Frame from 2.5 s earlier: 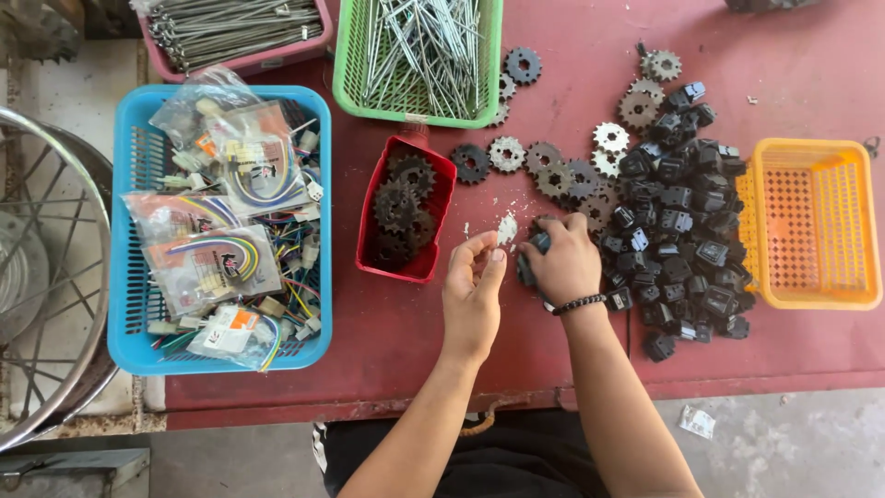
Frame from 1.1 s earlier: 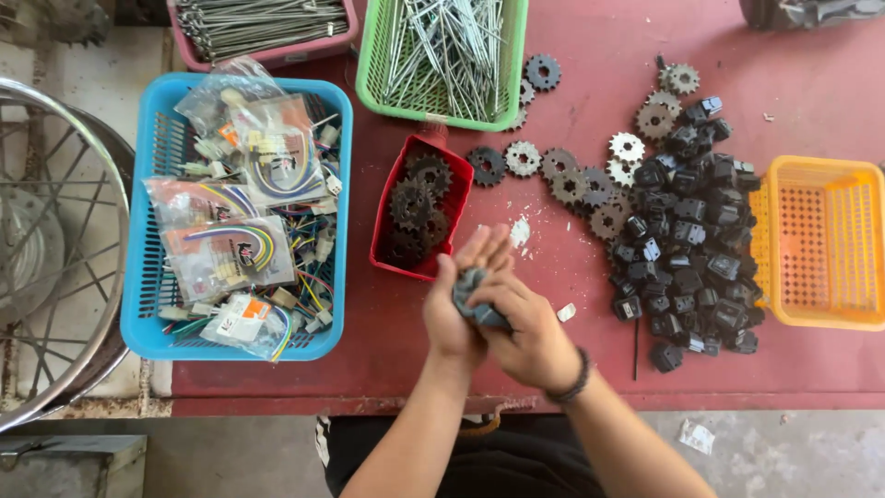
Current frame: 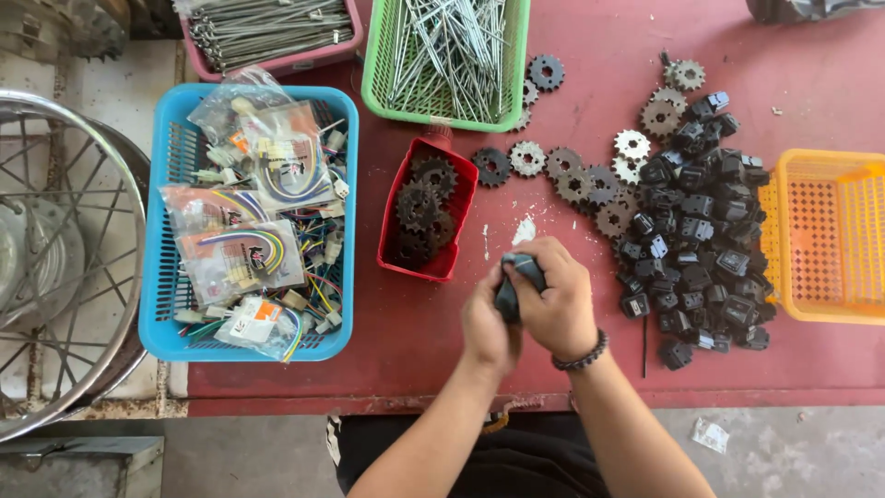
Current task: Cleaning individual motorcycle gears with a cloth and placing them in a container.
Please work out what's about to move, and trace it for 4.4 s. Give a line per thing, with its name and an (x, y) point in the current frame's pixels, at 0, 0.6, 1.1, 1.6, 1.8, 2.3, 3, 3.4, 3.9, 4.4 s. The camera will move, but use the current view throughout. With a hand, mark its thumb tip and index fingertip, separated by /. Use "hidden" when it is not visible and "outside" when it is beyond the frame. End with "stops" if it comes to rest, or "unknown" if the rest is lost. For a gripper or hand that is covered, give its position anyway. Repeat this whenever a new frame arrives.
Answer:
blue-grey cloth: (517, 282) (487, 285) (488, 165) (533, 282) (526, 271) (514, 275) (508, 281) (544, 295) (485, 297) (505, 330)
dark brown gear: hidden (454, 263) (408, 201) stops
black gear: (489, 167) (489, 167) (484, 159) (478, 233) (497, 255) hidden hidden (486, 287) (467, 291) (446, 295)
left hand: (496, 275)/(511, 262) (433, 269)/(424, 224) (494, 210)/(495, 192) (438, 208)/(479, 187) (468, 232)/(515, 208) (491, 248)/(517, 218) (483, 256)/(512, 240) (460, 251)/(480, 231) (432, 247)/(509, 215) (419, 254)/(450, 219)
right hand: (508, 267)/(508, 258) (473, 266)/(460, 246) (493, 185)/(494, 136) (509, 263)/(517, 228) (517, 245)/(541, 206) (504, 283)/(512, 250) (506, 282)/(499, 262) (537, 287)/(533, 275) (491, 297)/(485, 280) (498, 291)/(490, 301)

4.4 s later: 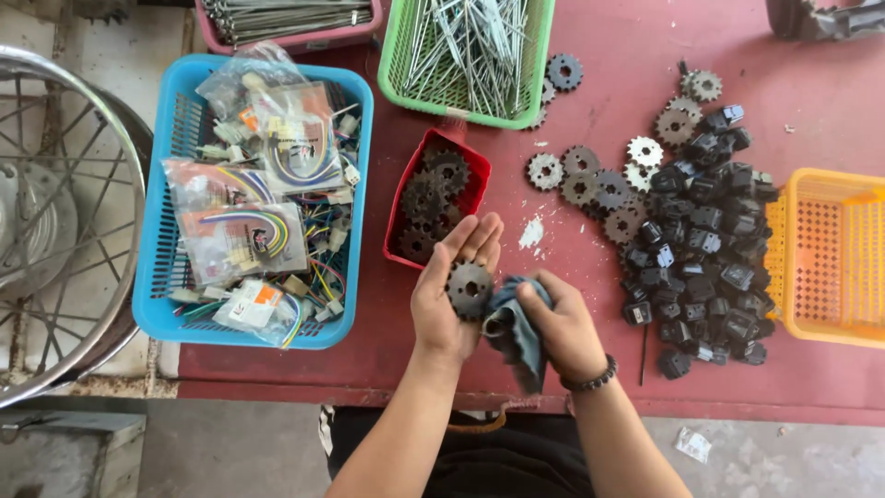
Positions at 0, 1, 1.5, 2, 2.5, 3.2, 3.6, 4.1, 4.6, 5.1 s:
blue-grey cloth: (519, 329) (569, 231) (553, 267) (497, 288) (516, 291) (553, 265) (528, 310) (487, 266) (585, 204) (516, 251)
shiny steel gear: (579, 188) (550, 215) (509, 271) (504, 262) (504, 266) (511, 271) (516, 274) (447, 230) (433, 241) (433, 241)
dark grey gear: (610, 190) (610, 190) (610, 190) (610, 190) (610, 190) (610, 190) (610, 190) (610, 190) (562, 206) (519, 220)
left hand: (439, 247)/(472, 213) (515, 225)/(508, 208) (490, 235)/(539, 215) (435, 247)/(512, 210) (451, 235)/(500, 194) (525, 260)/(560, 239) (477, 249)/(510, 224) (446, 231)/(402, 202) (542, 225)/(528, 203) (481, 207)/(524, 189)
right hand: (514, 289)/(505, 299) (566, 212)/(573, 196) (569, 268)/(593, 235) (505, 292)/(508, 277) (521, 296)/(521, 294) (559, 261)/(563, 251) (512, 312)/(529, 316) (478, 229)/(478, 225) (571, 216)/(595, 175) (516, 285)/(509, 252)

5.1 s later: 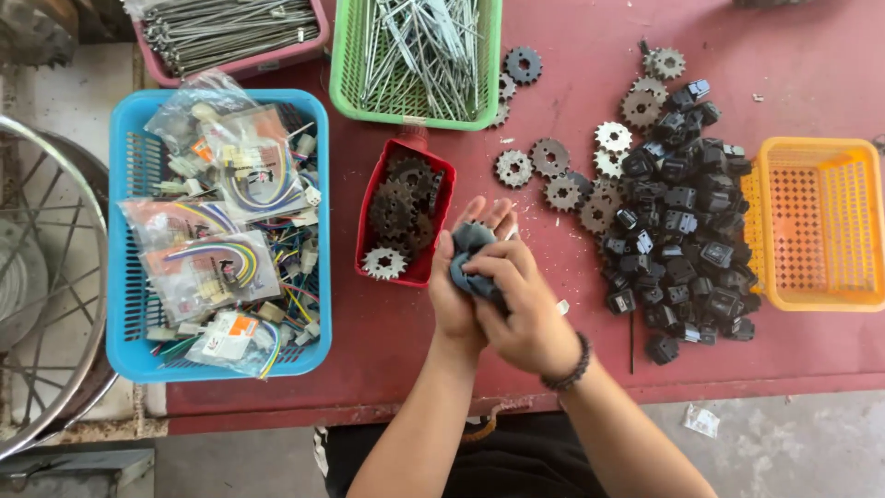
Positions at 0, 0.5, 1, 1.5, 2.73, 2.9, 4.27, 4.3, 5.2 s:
blue-grey cloth: (474, 263) (471, 281) (525, 271) (476, 284) (539, 264) (540, 242) (497, 274) (485, 283) (498, 312)
dark grey gear: (473, 232) (477, 256) (482, 278) hidden (393, 213) stops
small grey gear: (563, 191) (563, 191) (563, 191) (563, 191) (513, 217) (507, 220) hidden hidden hidden
left hand: (436, 221)/(479, 199) (448, 255)/(478, 226) (459, 243)/(472, 256) (427, 241)/(467, 214) (500, 219)/(498, 210) (502, 226)/(495, 216) (469, 248)/(505, 213) (470, 247)/(504, 213) (465, 259)/(495, 236)
right hand: (478, 297)/(466, 264) (461, 299)/(459, 292) (512, 257)/(520, 240) (461, 308)/(469, 294) (531, 248)/(542, 232) (531, 237)/(546, 215) (475, 281)/(479, 271) (465, 292)/(467, 281) (484, 297)/(490, 281)

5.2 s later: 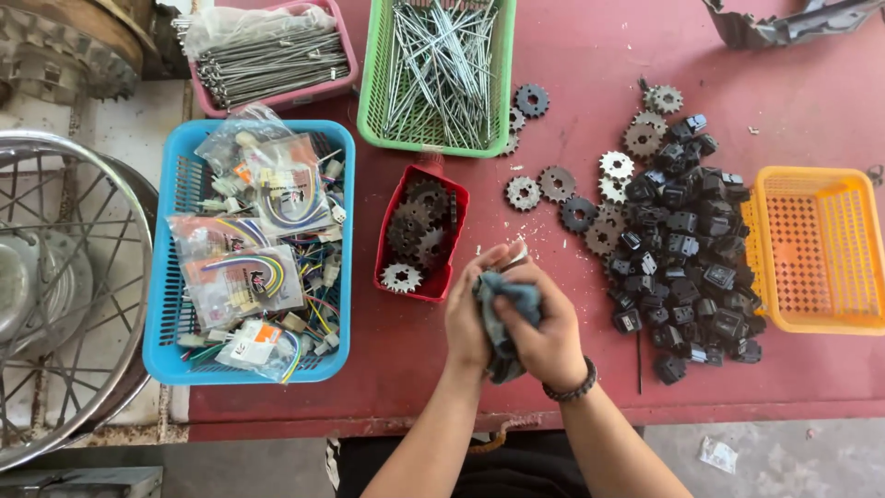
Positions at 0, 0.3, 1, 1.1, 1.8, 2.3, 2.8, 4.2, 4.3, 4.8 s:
blue-grey cloth: (505, 315) (495, 320) (463, 278) (457, 263) (529, 296) (501, 259) (515, 272) (515, 272) (495, 298) (495, 301)
small grey gear: hidden (487, 285) (439, 217) (416, 181) stops
silver gear: (523, 192) (523, 192) (523, 192) (523, 192) (493, 265) hidden hidden (498, 306) (493, 302) (467, 281)
left hand: (474, 267)/(501, 247) (466, 278)/(500, 245) (424, 256)/(395, 228) (419, 252)/(399, 228) (457, 243)/(480, 226) (474, 254)/(507, 230) (492, 271)/(532, 275) (485, 286)/(509, 267) (469, 277)/(505, 252) (443, 259)/(440, 235)
right hand: (491, 302)/(497, 286) (480, 333)/(482, 324) (455, 241)/(462, 230) (465, 226)/(472, 231) (507, 296)/(514, 255) (509, 271)/(511, 256) (504, 275)/(512, 265) (501, 280)/(506, 269) (496, 285)/(509, 284) (476, 284)/(466, 265)

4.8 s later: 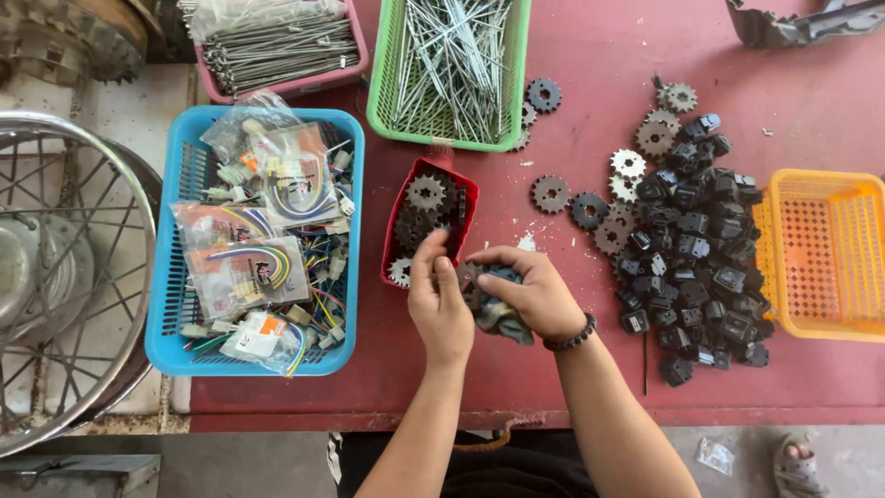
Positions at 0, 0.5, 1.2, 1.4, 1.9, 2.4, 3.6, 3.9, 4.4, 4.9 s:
blue-grey cloth: (499, 302) (549, 209) (527, 269) (496, 268) (523, 257) (508, 257) (510, 262) (520, 275) (540, 279) (546, 216)
silver gear: (470, 281) (442, 229) stops
brown-grey gear: (550, 194) (543, 188) (492, 291) hidden hidden hidden (482, 287) (482, 291) (505, 280) (414, 209)
left hand: (446, 258)/(443, 233) (483, 249)/(484, 233) (463, 259)/(506, 241) (462, 266)/(494, 251) (493, 273)/(516, 255) (452, 256)/(481, 233) (465, 250)/(487, 208) (463, 259)/(507, 212) (488, 269)/(475, 220) (467, 259)/(452, 228)
right hand: (480, 284)/(470, 264) (535, 209)/(561, 175) (558, 272)/(568, 237) (513, 327)/(499, 292) (500, 277)/(507, 252) (510, 289)/(504, 275) (501, 294)/(499, 278) (515, 304)/(504, 296) (526, 269)/(533, 273) (554, 214)/(572, 197)

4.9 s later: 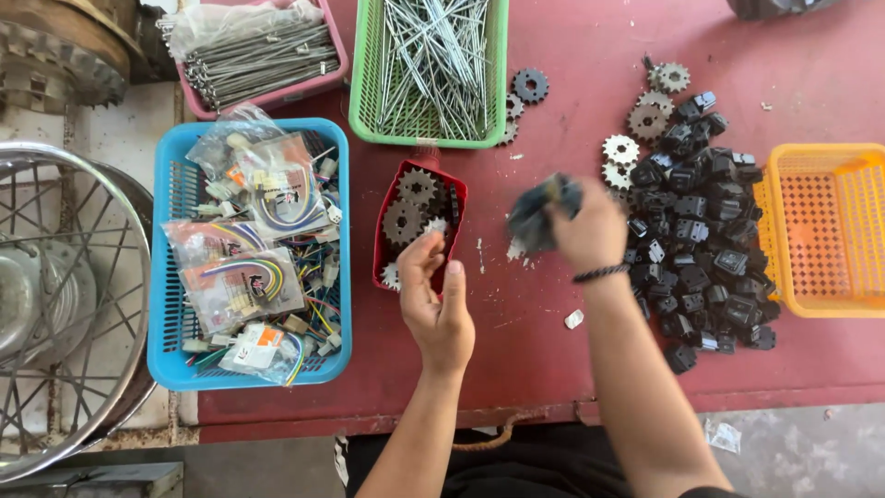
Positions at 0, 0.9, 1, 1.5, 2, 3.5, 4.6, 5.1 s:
blue-grey cloth: (542, 212) (539, 199) (541, 234) (618, 223) (516, 250) (485, 279) (515, 169) (525, 271)
black gear: hidden hidden hidden (507, 242) hidden (455, 257) (401, 231) (401, 231)
blue-black gear: (530, 86) (530, 86) (530, 86) (530, 86) (530, 86) (530, 86) (525, 81) (528, 217)
left hand: (456, 264)/(439, 233) (524, 234)/(512, 215) (482, 228)/(510, 207) (472, 235)/(518, 233) (477, 245)/(516, 278) (455, 253)/(451, 242) (521, 159)/(495, 152) (535, 267)/(513, 239)
right hand: (550, 210)/(567, 191) (551, 224)/(555, 195) (527, 253)/(545, 229) (691, 221)/(657, 187) (501, 282)/(506, 274) (470, 276)/(469, 248) (498, 123)/(500, 90) (518, 269)/(503, 230)

